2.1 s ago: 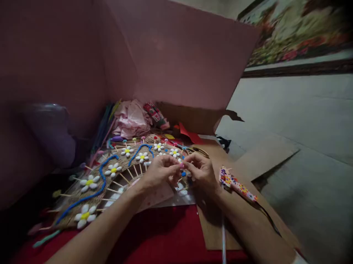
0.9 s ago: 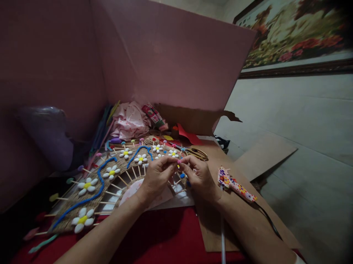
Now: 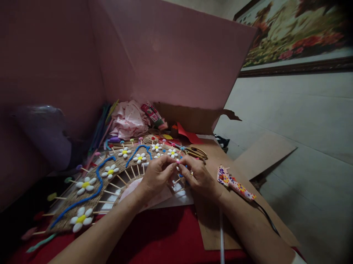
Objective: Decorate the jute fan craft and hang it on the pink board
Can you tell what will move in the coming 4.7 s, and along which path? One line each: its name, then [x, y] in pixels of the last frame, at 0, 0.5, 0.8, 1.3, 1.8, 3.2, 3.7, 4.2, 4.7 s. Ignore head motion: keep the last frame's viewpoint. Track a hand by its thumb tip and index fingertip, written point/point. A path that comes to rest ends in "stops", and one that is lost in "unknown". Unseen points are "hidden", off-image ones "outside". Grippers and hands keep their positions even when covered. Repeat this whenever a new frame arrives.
left hand: [179, 163]/[178, 167] [179, 165]/[178, 167] [184, 162]/[179, 166] [181, 165]/[178, 173] [179, 170]/[176, 178] [178, 162]/[175, 171] [184, 163]/[181, 164] [183, 165]/[182, 168] [181, 162]/[180, 162]
right hand: [180, 167]/[178, 169] [180, 165]/[179, 169] [181, 163]/[181, 170] [181, 166]/[185, 174] [180, 169]/[183, 177] [180, 163]/[182, 173] [181, 163]/[183, 177] [178, 168]/[175, 163] [187, 158]/[183, 149]

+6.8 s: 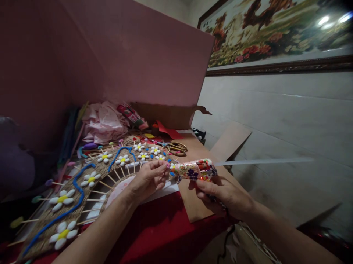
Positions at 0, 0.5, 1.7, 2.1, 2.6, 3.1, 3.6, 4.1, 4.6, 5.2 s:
floral hot glue gun: [195, 170] [194, 169] [194, 169] [194, 169] [194, 170] [194, 170] [194, 170] [194, 170] [195, 169] [210, 159]
right hand: [196, 181]/[192, 189] [191, 177]/[193, 188] [190, 178]/[197, 191] [189, 179]/[196, 191] [190, 179]/[199, 193] [189, 179]/[198, 191] [189, 178]/[197, 189] [188, 179]/[196, 190] [190, 178]/[197, 189] [203, 171]/[202, 183]

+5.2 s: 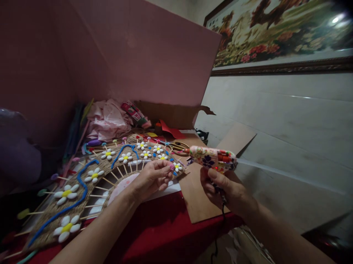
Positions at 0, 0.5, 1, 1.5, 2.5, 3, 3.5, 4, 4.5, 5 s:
small pink craft ornament: [172, 168] [172, 167] [170, 164] [171, 164] [181, 136] hidden hidden hidden hidden hidden
floral hot glue gun: [214, 159] [218, 147] [209, 163] [207, 165] [210, 166] stops
jute fan with white flowers: [106, 169] [106, 169] [106, 169] [106, 169] [106, 169] [136, 159] [136, 156] stops
left hand: [173, 168]/[173, 170] [174, 167]/[173, 169] [174, 165]/[171, 168] [173, 164]/[170, 166] [183, 135]/[180, 138] [178, 139]/[180, 141] [176, 140]/[178, 143] [176, 142]/[176, 145] stops
right hand: [209, 170]/[206, 183] [212, 154]/[214, 160] [212, 171]/[207, 162] [212, 163]/[211, 155] [194, 167]/[196, 163] [180, 180]/[176, 180] [168, 195]/[164, 186] [167, 190]/[163, 180] [168, 189]/[164, 182] [166, 191]/[165, 185]

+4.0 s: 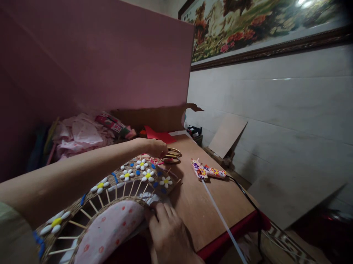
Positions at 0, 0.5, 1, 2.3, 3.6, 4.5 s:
jute fan with white flowers: [113, 182] [112, 182] [112, 182] [112, 182] [82, 199] [73, 206]
left hand: [159, 156]/[159, 160] [159, 156]/[161, 161] [158, 156]/[161, 162] [156, 155]/[158, 161] [152, 200]/[156, 198] [148, 199]/[152, 201]
right hand: [151, 227]/[145, 214] [152, 224]/[146, 215] [150, 229]/[147, 220] [150, 237]/[149, 222] [157, 158]/[156, 164] [153, 162]/[156, 163]

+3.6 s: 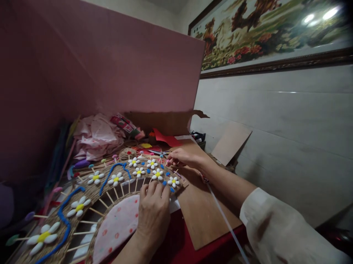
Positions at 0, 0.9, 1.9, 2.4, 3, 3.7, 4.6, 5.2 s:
jute fan with white flowers: [106, 187] [97, 193] stops

